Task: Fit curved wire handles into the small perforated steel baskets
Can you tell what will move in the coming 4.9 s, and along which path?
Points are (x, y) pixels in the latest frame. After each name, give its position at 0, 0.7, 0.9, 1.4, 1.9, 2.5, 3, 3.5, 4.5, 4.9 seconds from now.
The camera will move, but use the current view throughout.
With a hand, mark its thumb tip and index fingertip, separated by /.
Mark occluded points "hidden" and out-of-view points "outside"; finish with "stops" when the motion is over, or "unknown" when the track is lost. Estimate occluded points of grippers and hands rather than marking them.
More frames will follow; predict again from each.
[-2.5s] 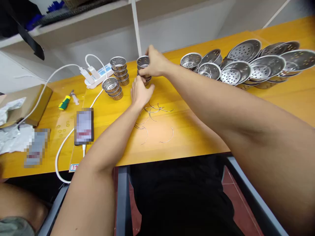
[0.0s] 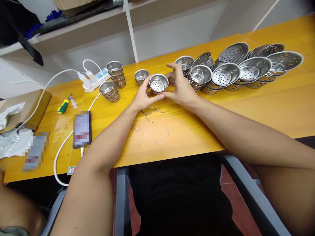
small perforated steel basket: (158, 83) (148, 81) (149, 81) (150, 82) (149, 82) (150, 84) (153, 85) (153, 85) (155, 89) (156, 90)
curved wire handle: hidden hidden (147, 117) (150, 117) (154, 104) (164, 71) (164, 86) (164, 87) (159, 93) (162, 92)
left hand: (162, 98)/(158, 76) (153, 81)/(149, 79) (154, 82)/(149, 80) (157, 87)/(149, 79) (158, 88)/(148, 76) (158, 92)/(150, 76) (160, 95)/(153, 75) (161, 94)/(152, 74) (165, 101)/(159, 84) (167, 103)/(159, 86)
right hand: (154, 97)/(162, 65) (149, 115)/(148, 113) (151, 112)/(151, 115) (155, 111)/(155, 113) (157, 104)/(153, 106) (164, 80)/(166, 82) (158, 85)/(167, 87) (156, 89)/(164, 88) (157, 100)/(158, 93) (160, 100)/(164, 94)

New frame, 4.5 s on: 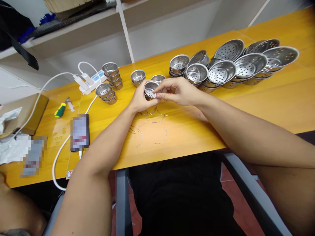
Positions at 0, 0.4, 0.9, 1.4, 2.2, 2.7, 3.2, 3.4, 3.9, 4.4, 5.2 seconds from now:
small perforated steel basket: (158, 79) (158, 79) (158, 79) (158, 79) (158, 79) (158, 79) (158, 79) (158, 79) (152, 90) (147, 87) (144, 83)
small perforated steel basket: (151, 90) (152, 92) (151, 92) (151, 91) (149, 88) (154, 90) (163, 92) (165, 90) (166, 87) (168, 82) (168, 82)
left hand: (161, 101)/(155, 84) (164, 103)/(155, 86) (161, 101)/(155, 86) (162, 102)/(155, 84) (160, 96)/(150, 77) (161, 102)/(154, 81) (160, 103)/(157, 83) (158, 99)/(156, 80) (158, 97)/(149, 93) (155, 93)/(144, 75) (152, 86)/(140, 73)
right hand: (153, 101)/(154, 94) (156, 101)/(160, 95) (151, 100)/(159, 97) (153, 101)/(157, 95) (160, 93)/(152, 92) (156, 100)/(150, 96) (159, 100)/(153, 81) (162, 97)/(157, 79) (161, 92)/(155, 76) (161, 97)/(154, 84) (152, 114)/(153, 118)

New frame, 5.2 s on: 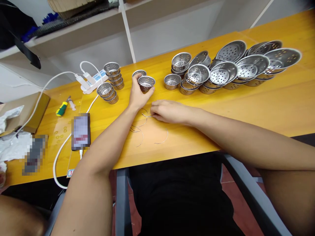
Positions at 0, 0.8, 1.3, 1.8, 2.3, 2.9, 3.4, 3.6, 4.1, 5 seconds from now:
small perforated steel basket: (146, 83) (150, 82) (148, 85) (159, 86) (160, 86) (160, 88) (157, 87) (157, 87) (156, 86) (155, 84)
curved wire handle: (150, 115) (165, 77) (165, 78) (168, 81) (167, 81) (164, 83) (162, 88) (161, 88) (161, 85) (160, 85)
left hand: (153, 86)/(141, 73) (157, 91)/(146, 74) (158, 93)/(147, 77) (166, 104)/(158, 78) (166, 103)/(159, 79) (166, 100)/(160, 80) (164, 97)/(159, 81) (163, 97)/(159, 80) (163, 95)/(156, 78) (159, 94)/(152, 74)
right hand: (153, 114)/(154, 118) (164, 78)/(164, 78) (163, 80)/(164, 81) (159, 83)/(165, 83) (159, 81)/(165, 81) (159, 84)/(162, 85) (163, 94)/(164, 90) (161, 93)/(164, 90) (160, 89)/(160, 83) (160, 92)/(155, 88)

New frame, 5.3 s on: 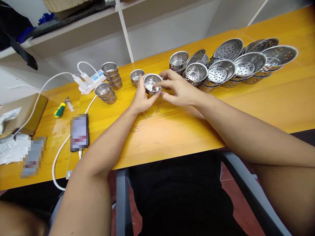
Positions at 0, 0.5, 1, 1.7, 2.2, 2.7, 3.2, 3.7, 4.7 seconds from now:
small perforated steel basket: (153, 84) (154, 83) (154, 83) (156, 86) (157, 85) (170, 74) stops
small perforated steel basket: (137, 75) (137, 75) (137, 75) (137, 75) (137, 75) (137, 75) (138, 76) (147, 79) (143, 84)
small perforated steel basket: (135, 84) (135, 84) (135, 84) (135, 84) (135, 84) (135, 84) (140, 84) (147, 87) (143, 90)
curved wire handle: hidden hidden hidden hidden hidden hidden hidden (150, 113) (149, 104)
left hand: (158, 94)/(150, 73) (158, 95)/(151, 73) (157, 95)/(149, 74) (161, 95)/(154, 74) (161, 98)/(153, 73) (159, 94)/(154, 76) (150, 86)/(136, 70) (151, 91)/(144, 83) (154, 91)/(141, 76)
right hand: (157, 95)/(150, 89) (155, 98)/(148, 89) (155, 98)/(155, 75) (153, 97)/(149, 89) (156, 97)/(152, 69) (163, 82)/(163, 81) (160, 86)/(156, 79) (154, 115)/(152, 115) (155, 102)/(153, 105)

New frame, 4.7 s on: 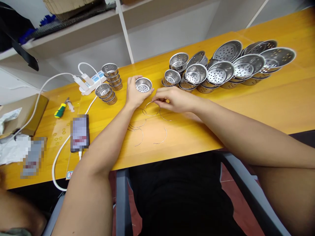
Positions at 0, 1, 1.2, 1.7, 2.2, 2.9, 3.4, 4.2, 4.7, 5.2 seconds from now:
small perforated steel basket: (143, 85) (145, 83) (145, 81) (151, 85) (155, 88) (156, 89) (154, 88) (151, 86) (151, 86) (154, 84)
small perforated steel basket: (143, 91) (145, 92) (145, 91) (147, 93) (151, 96) (152, 97) (150, 96) (148, 94) (148, 95) (149, 92)
curved wire handle: (149, 104) (157, 86) (161, 82) (162, 79) (162, 81) (160, 82) (157, 91) (157, 84) hidden hidden
left hand: (154, 92)/(141, 77) (156, 90)/(141, 74) (156, 88)/(141, 72) (162, 94)/(151, 78) (167, 101)/(156, 81) (165, 99)/(157, 82) (164, 97)/(157, 83) (160, 95)/(151, 79) (162, 95)/(152, 78) (162, 96)/(152, 74)
right hand: (155, 102)/(153, 106) (153, 88)/(156, 89) (155, 83)/(159, 84) (157, 81)/(160, 80) (159, 82)/(160, 85) (156, 83)/(158, 83) (158, 94)/(162, 89) (159, 86)/(156, 83) (158, 98)/(148, 92) (154, 93)/(150, 92)

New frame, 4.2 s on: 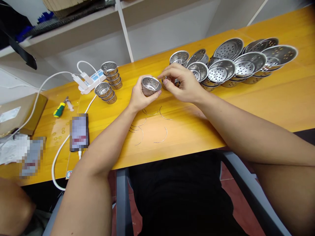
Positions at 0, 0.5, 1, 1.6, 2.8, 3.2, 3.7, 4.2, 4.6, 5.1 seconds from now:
small perforated steel basket: (151, 85) (152, 85) (154, 82) (174, 68) stops
small perforated steel basket: (148, 93) (148, 94) (149, 90) (148, 87) (148, 87) (148, 87) (147, 87) (151, 85) (154, 85) (151, 86)
curved wire handle: hidden hidden hidden hidden (147, 113) (157, 109) (160, 105) (159, 85) (166, 67) (165, 71)
left hand: (160, 93)/(151, 78) (163, 94)/(152, 77) (163, 94)/(152, 73) (152, 96)/(142, 79) (134, 75)/(142, 81) (140, 76)/(140, 78) (151, 91)/(140, 77) (156, 96)/(148, 77) (162, 96)/(154, 77) (162, 95)/(151, 80)
right hand: (159, 85)/(156, 81) (159, 97)/(148, 91) (154, 92)/(150, 90) (168, 75)/(165, 77) (150, 108)/(150, 111) (165, 110)/(164, 113) (165, 108)/(163, 108) (153, 88)/(156, 88) (161, 70)/(163, 69) (159, 75)/(161, 73)

